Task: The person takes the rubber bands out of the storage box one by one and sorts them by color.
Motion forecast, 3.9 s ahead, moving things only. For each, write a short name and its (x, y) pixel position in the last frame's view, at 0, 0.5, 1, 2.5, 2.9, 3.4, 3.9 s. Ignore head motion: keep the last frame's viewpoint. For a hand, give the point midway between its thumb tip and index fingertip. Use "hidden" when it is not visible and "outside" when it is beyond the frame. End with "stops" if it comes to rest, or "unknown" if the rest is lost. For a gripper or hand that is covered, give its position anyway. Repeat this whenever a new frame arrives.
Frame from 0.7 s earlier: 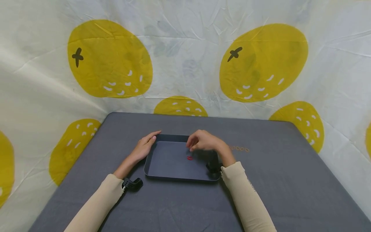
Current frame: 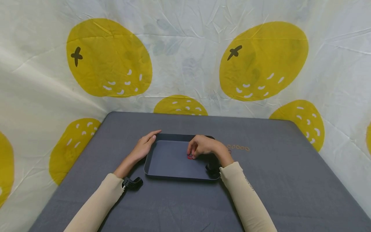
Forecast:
red rubber band: (190, 157) (189, 157) (189, 156) (189, 155) (191, 153) (193, 149) (195, 145)
right hand: (194, 157) (194, 157) (193, 157) (195, 154) (196, 153) (197, 149) (199, 146)

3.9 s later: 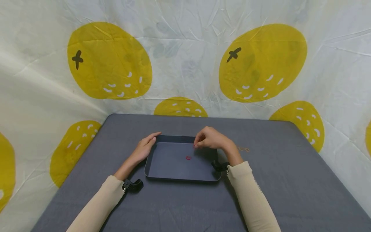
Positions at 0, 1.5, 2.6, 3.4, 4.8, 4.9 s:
red rubber band: (195, 147) (235, 151) stops
right hand: (199, 147) (241, 152) stops

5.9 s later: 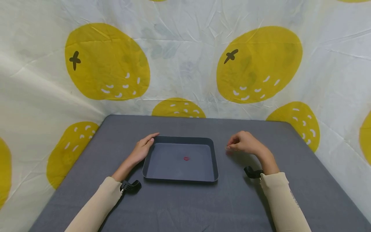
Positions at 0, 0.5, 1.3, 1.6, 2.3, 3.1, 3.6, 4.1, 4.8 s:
red rubber band: (187, 159) (187, 159) (187, 159) (187, 159) (187, 158) (187, 157) (188, 157) (189, 155) (190, 151)
right hand: (232, 149) (220, 144) (193, 148) (192, 154) (192, 159) (193, 158) (194, 157) (194, 155) (194, 153)

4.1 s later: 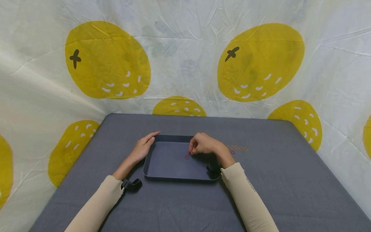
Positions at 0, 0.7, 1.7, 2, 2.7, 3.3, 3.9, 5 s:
red rubber band: (190, 153) (191, 150) (198, 142) (205, 140) (233, 144) (239, 150) stops
right hand: (195, 154) (195, 151) (203, 144) (211, 143) (238, 147) (244, 152) stops

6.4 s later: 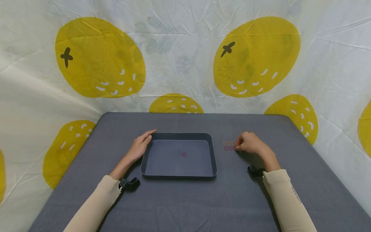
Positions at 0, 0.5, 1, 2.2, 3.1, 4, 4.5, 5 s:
right hand: (240, 149) (240, 149) (242, 146) (213, 137) (189, 148) (188, 156) stops

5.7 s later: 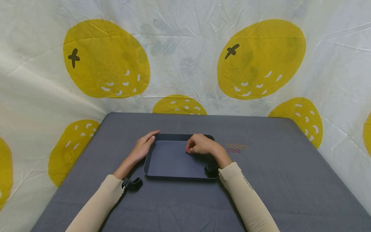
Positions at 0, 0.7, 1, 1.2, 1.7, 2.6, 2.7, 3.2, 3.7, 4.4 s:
red rubber band: (188, 151) (188, 149) (188, 147) (188, 145) (204, 138) (239, 147) (240, 148) (243, 150) stops
right hand: (191, 153) (192, 151) (192, 149) (193, 147) (209, 141) (245, 148) (246, 149) (247, 151) stops

